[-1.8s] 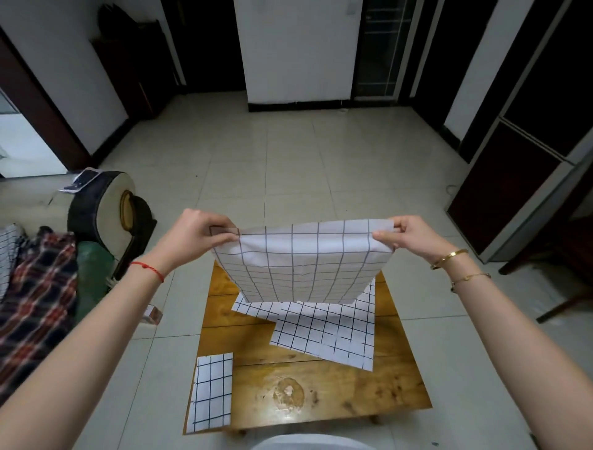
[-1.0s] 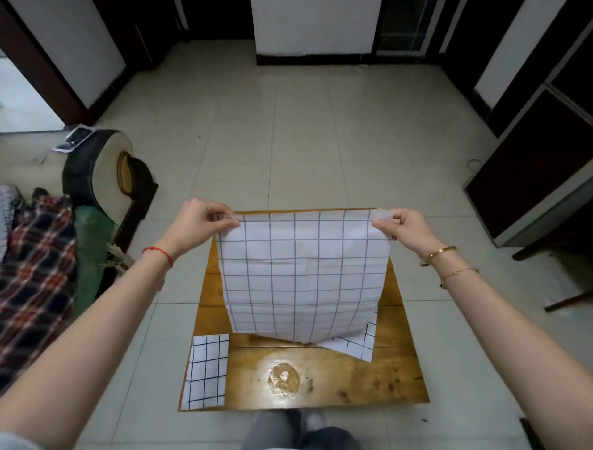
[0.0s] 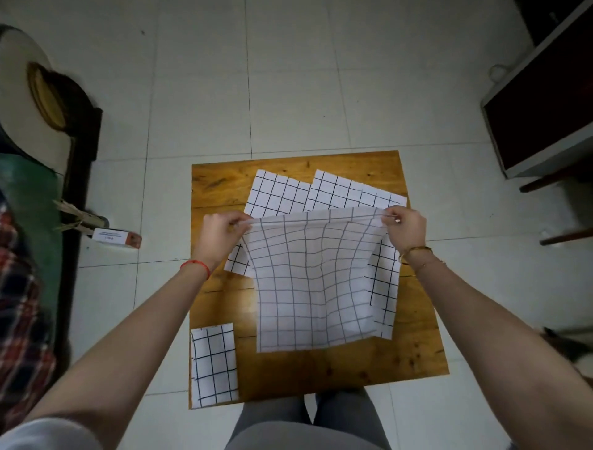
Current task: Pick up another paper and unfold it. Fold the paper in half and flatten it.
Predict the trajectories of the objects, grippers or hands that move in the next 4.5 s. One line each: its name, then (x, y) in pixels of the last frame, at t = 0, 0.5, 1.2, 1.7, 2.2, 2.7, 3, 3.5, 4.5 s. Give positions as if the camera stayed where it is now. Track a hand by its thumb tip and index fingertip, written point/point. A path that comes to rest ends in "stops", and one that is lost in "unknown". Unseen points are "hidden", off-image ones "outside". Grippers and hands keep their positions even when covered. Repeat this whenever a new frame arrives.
white grid-patterned paper: (315, 276) (317, 288) (321, 301) (320, 295) (318, 293) (317, 279) (312, 274) stops
left hand: (250, 224)/(252, 221) (252, 255)/(255, 251) (268, 335)/(277, 327) (275, 262)/(269, 268) (279, 254)/(270, 265) (267, 251)/(260, 261) (262, 243)/(253, 256) (276, 257)/(270, 241) (277, 265)/(267, 241)
right hand: (387, 218)/(382, 217) (389, 237)/(387, 237) (376, 322)/(371, 322) (366, 251)/(366, 252) (352, 258)/(350, 253) (364, 238)/(361, 237) (355, 239)/(352, 233) (319, 246)/(316, 233) (354, 250)/(358, 235)

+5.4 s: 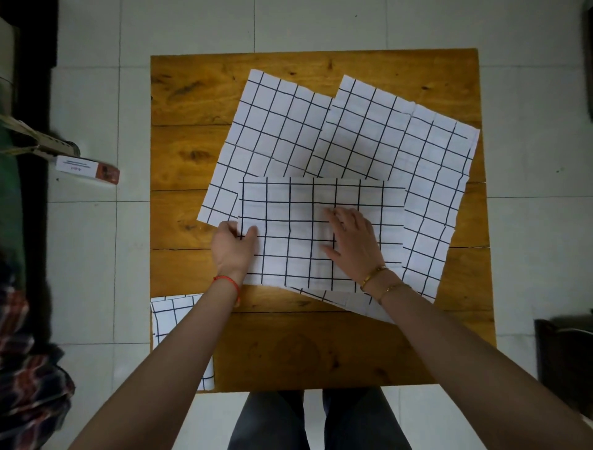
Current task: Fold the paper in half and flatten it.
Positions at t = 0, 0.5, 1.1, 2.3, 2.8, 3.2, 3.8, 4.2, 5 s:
white grid-patterned paper: (320, 234) (307, 244) (333, 241) (331, 243) (329, 244) (330, 246) (331, 248) (332, 249) (331, 257)
left hand: (253, 226)/(241, 229) (279, 238)/(271, 205) (346, 249)/(337, 214) (303, 228)/(295, 187) (297, 241)/(295, 210) (289, 310)/(290, 279) (290, 257)/(285, 244) (292, 250)/(288, 248) (280, 246)/(284, 238)
right hand: (324, 247)/(330, 212) (295, 257)/(300, 206) (385, 217)/(375, 230) (357, 215)/(363, 192) (331, 222)/(330, 199) (330, 223)/(328, 196) (378, 234)/(382, 234) (361, 238)/(376, 249) (371, 240)/(368, 238)

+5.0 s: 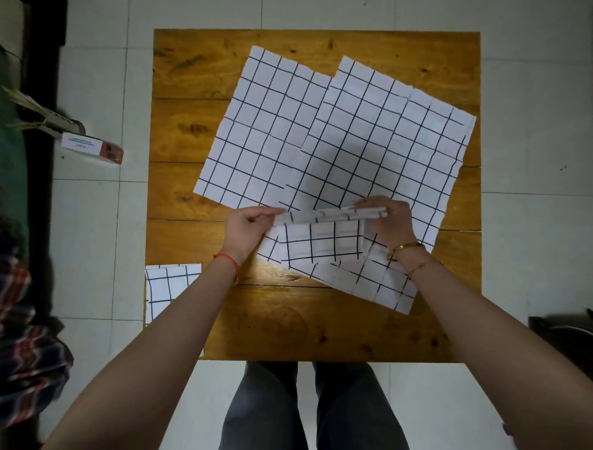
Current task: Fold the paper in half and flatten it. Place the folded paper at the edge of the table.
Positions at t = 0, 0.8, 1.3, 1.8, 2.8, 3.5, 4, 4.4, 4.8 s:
white grid-patterned paper: (322, 232) (325, 237) (324, 236) (320, 235) (317, 238) (267, 263) (233, 310) (232, 304) (231, 309)
left hand: (273, 219)/(277, 212) (282, 247)/(279, 215) (283, 251)/(280, 217) (277, 295)/(279, 261) (312, 263)/(315, 270) (242, 272)/(239, 275) (202, 316)/(199, 312) (202, 309)/(196, 293) (222, 298)/(221, 277)
right hand: (363, 217)/(359, 215) (299, 243)/(297, 218) (344, 232)/(347, 210) (330, 279)/(321, 256) (320, 211)/(320, 209) (287, 252)/(284, 252) (253, 297)/(261, 302) (249, 294)/(260, 299) (309, 283)/(314, 273)

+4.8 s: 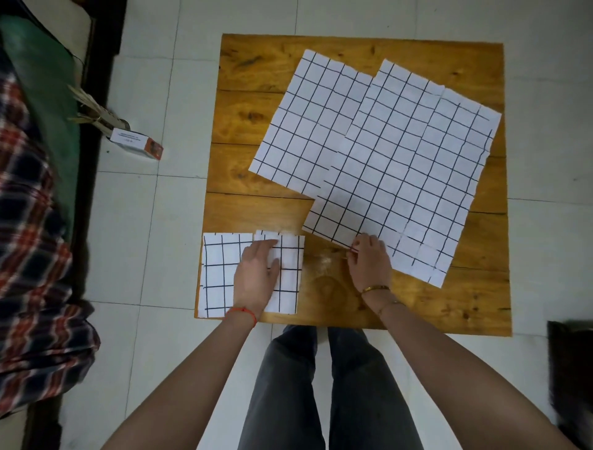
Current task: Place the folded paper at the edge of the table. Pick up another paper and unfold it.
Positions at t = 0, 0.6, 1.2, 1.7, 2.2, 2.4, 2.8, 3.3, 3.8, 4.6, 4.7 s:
white grid-patterned paper: (406, 172) (399, 168) (401, 165) (410, 155) (411, 136) (427, 95) outside outside (491, 68) (383, 182) (381, 175)
left hand: (276, 258)/(274, 241) (316, 241)/(327, 224) (331, 245)/(330, 218) (331, 205)/(331, 205) (345, 86)/(350, 76) outside unknown
right hand: (351, 252)/(356, 244) (418, 272)/(424, 255) (438, 251)/(440, 251) (446, 240)/(446, 225) (579, 105)/(565, 119) outside unknown

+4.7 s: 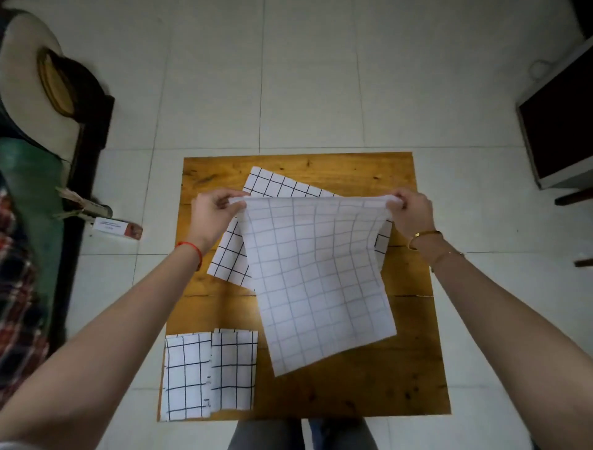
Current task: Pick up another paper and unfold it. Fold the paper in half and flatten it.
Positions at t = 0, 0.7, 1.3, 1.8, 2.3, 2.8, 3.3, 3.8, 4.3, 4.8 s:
white grid-patterned paper: (315, 276) (328, 270) (328, 271) (327, 266) (322, 261) (323, 262) (322, 263) (322, 265) (308, 269) (327, 266)
left hand: (243, 205)/(248, 197) (273, 295)/(282, 290) (277, 277)/(283, 263) (286, 261)/(277, 239) (277, 253)/(272, 226) (278, 253)/(273, 225) (270, 255)/(260, 243) (273, 267)/(265, 268) (272, 262)/(258, 247) (335, 272)/(327, 247)
right hand: (392, 199)/(385, 200) (397, 260)/(389, 262) (369, 268)/(365, 261) (295, 252)/(293, 231) (284, 245)/(284, 224) (349, 237)/(358, 222) (354, 248)/(362, 227) (327, 273)/(327, 245) (309, 280)/(310, 248) (346, 259)/(346, 258)

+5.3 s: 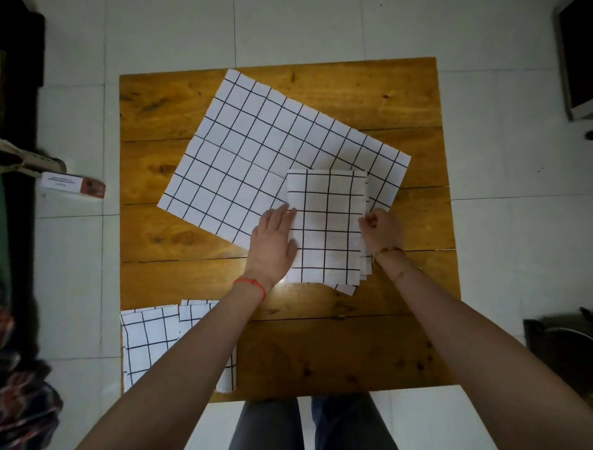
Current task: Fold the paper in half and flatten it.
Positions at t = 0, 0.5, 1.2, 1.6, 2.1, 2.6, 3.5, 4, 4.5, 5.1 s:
left hand: (292, 239)/(292, 208) (299, 245)/(296, 209) (295, 209)/(290, 173) (296, 209)/(291, 173) (294, 225)/(294, 197) (287, 301)/(287, 272) (289, 232)/(288, 228) (286, 230)/(287, 234) (297, 232)/(293, 235) (278, 232)/(278, 234)
right hand: (362, 217)/(363, 221) (371, 207)/(370, 213) (301, 203)/(299, 170) (350, 198)/(358, 173) (321, 211)/(317, 184) (320, 213)/(316, 184) (360, 221)/(369, 220) (361, 221)/(365, 225) (356, 227)/(358, 240) (372, 220)/(377, 219)

